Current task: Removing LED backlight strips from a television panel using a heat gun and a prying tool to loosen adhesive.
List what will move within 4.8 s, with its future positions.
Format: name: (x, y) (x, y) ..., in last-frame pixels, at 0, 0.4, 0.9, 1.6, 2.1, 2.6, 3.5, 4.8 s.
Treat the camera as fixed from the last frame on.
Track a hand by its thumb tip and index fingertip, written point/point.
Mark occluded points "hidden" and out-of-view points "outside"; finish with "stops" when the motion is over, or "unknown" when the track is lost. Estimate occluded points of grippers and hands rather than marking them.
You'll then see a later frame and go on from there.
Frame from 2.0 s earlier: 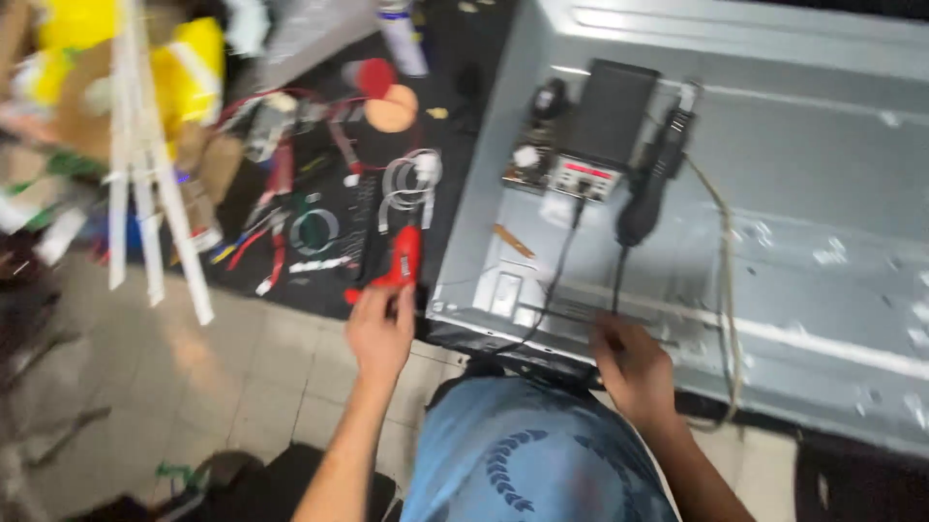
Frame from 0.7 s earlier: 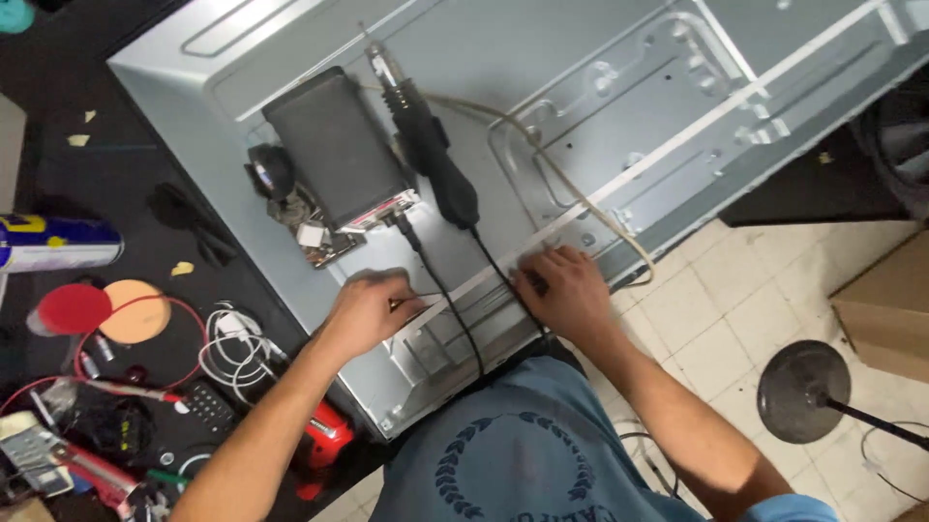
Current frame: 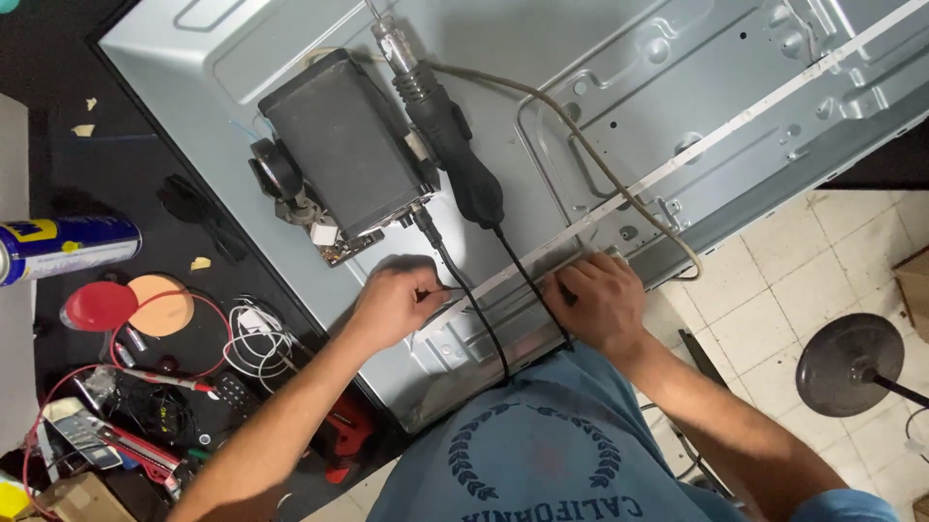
black heat gun cable: (493, 341) (493, 341) (493, 341) (493, 341) (493, 341) (493, 341) (447, 357) (415, 320)
left hand: (451, 295)/(443, 287) (452, 295)/(443, 292) (456, 293)/(447, 290) (455, 298)/(451, 297) (430, 304)/(423, 296) (418, 292)/(408, 288) (469, 364)/(465, 338) (446, 323)/(427, 350)
right hand: (545, 271)/(562, 287) (548, 272)/(564, 289) (551, 274)/(566, 290) (552, 275)/(569, 294) (553, 275)/(561, 277) (482, 330)/(497, 297) (474, 376)/(472, 371) (445, 331)/(464, 329)

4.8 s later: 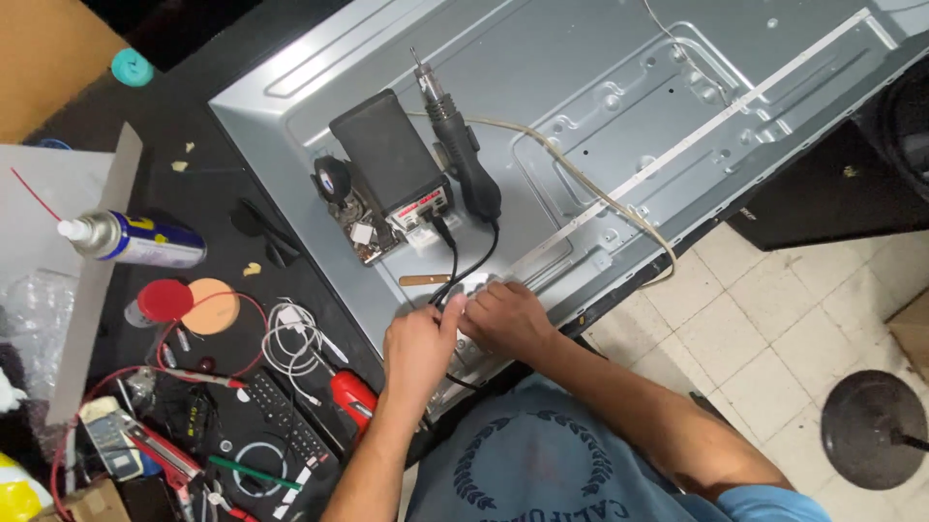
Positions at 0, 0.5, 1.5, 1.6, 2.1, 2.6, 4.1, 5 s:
long white LED backlight strip: (660, 162) (641, 174) (633, 179) (636, 177) (637, 177) (639, 176) (645, 164) (680, 146)
black heat gun cable: (434, 304) (445, 292) (478, 290) stops
left hand: (462, 300)/(444, 335) (467, 310)/(461, 322) (491, 281)/(484, 302) (492, 282)/(485, 304) (492, 282)/(486, 304) (495, 283)/(488, 304) (505, 242)/(498, 267) (502, 272)/(478, 284)
right hand: (460, 318)/(476, 317) (507, 286)/(521, 290) (515, 285)/(543, 282) (514, 284)/(544, 282) (515, 283)/(547, 281) (516, 285)/(546, 282) (520, 283)/(539, 281) (517, 286)/(548, 284)

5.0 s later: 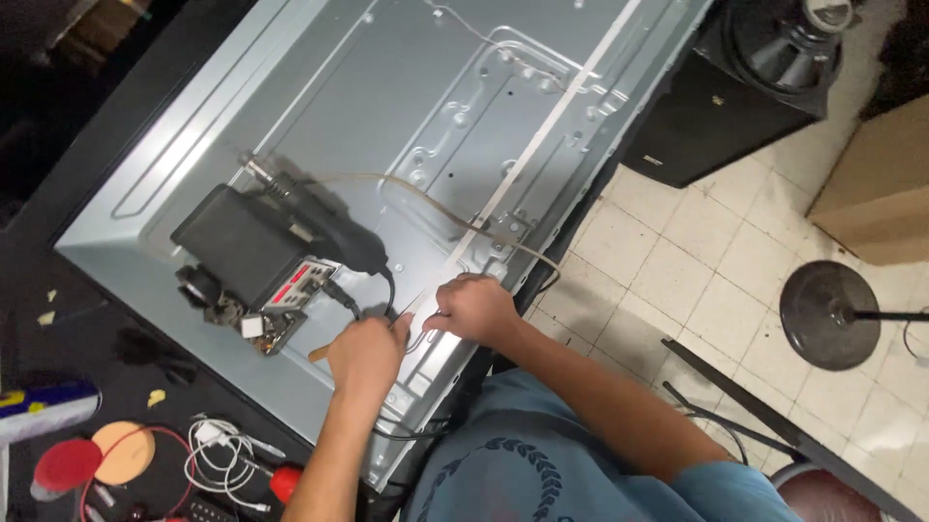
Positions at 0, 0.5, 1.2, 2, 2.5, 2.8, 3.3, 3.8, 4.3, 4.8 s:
long white LED backlight strip: (537, 145) (513, 160) (520, 165) (515, 171) (529, 145) (528, 145) (531, 149) (533, 146) (535, 150) (526, 166)
left hand: (404, 320)/(388, 337) (404, 294)/(402, 305) (441, 282)/(427, 285) (500, 181)/(498, 211) (524, 146)/(524, 176) (528, 144)/(523, 176) (532, 150)/(527, 171) (529, 157)/(524, 180) (530, 156)/(527, 184) (528, 190)/(520, 194)
right hand: (427, 326)/(456, 314) (459, 300)/(487, 296) (507, 264)/(514, 261) (525, 210)/(530, 208) (547, 171)/(562, 171) (541, 161)/(562, 163) (540, 157)/(564, 165) (543, 159)/(567, 165) (539, 160)/(569, 164) (584, 106)/(590, 99)

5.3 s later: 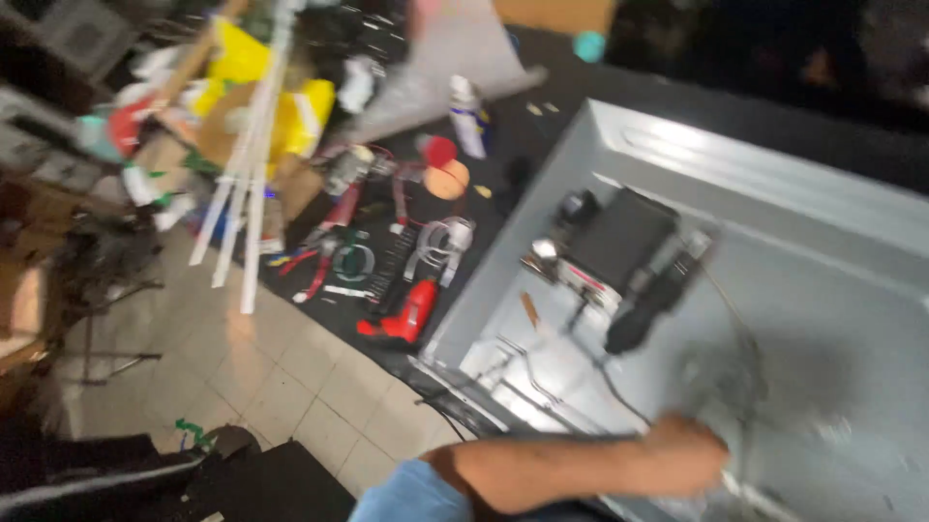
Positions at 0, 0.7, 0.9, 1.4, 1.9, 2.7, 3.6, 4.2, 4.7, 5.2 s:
long white LED backlight strip: (733, 483) (802, 497) (827, 507) (834, 518) outside outside outside outside outside (578, 385)
left hand: (706, 473)/(688, 470) outside/(852, 520) outside outside outside outside outside outside unknown
right hand: (817, 495)/(826, 478) outside outside outside outside outside outside outside outside outside

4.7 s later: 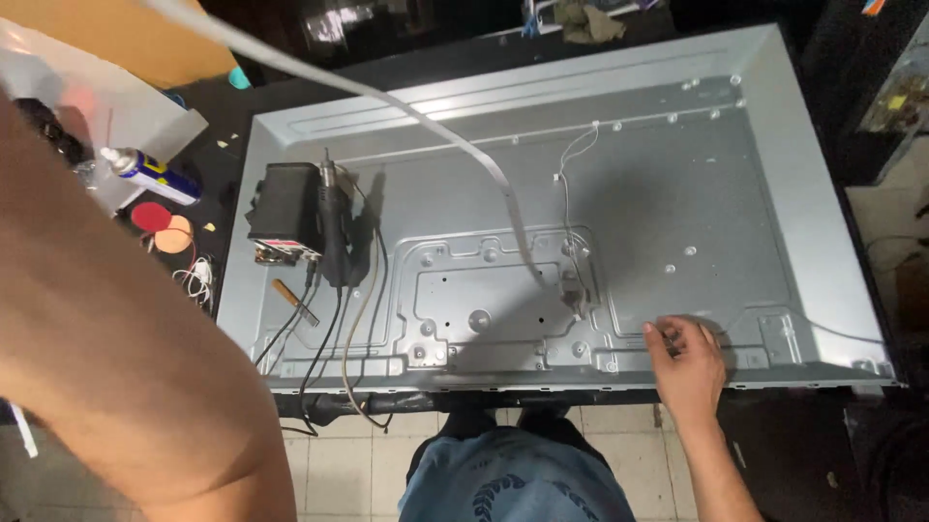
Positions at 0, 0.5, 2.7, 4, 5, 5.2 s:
long white LED backlight strip: (351, 244) (221, 326) outside outside outside outside
right hand: (647, 329)/(662, 327) (506, 417)/(502, 399) outside outside outside outside

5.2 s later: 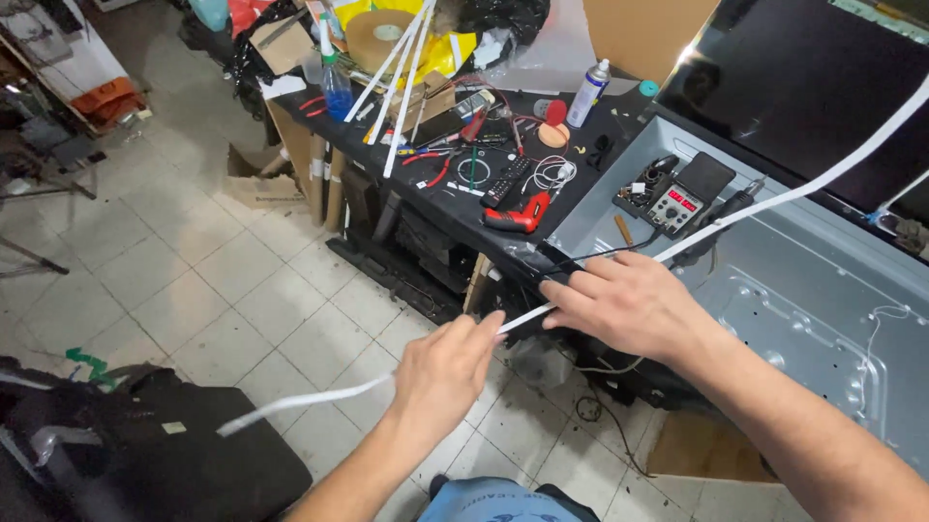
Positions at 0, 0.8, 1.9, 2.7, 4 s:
long white LED backlight strip: (610, 283) (644, 264) (732, 270) (651, 332) (747, 349)
left hand: (495, 343)/(497, 319) (489, 329)/(488, 328) (538, 361)/(532, 358) (648, 333)/(660, 311) (694, 316)/(690, 307)
right hand: (549, 318)/(559, 292) (703, 250)/(711, 222) (806, 242)/(807, 243) (703, 326)/(710, 299) (859, 424)/(853, 412)

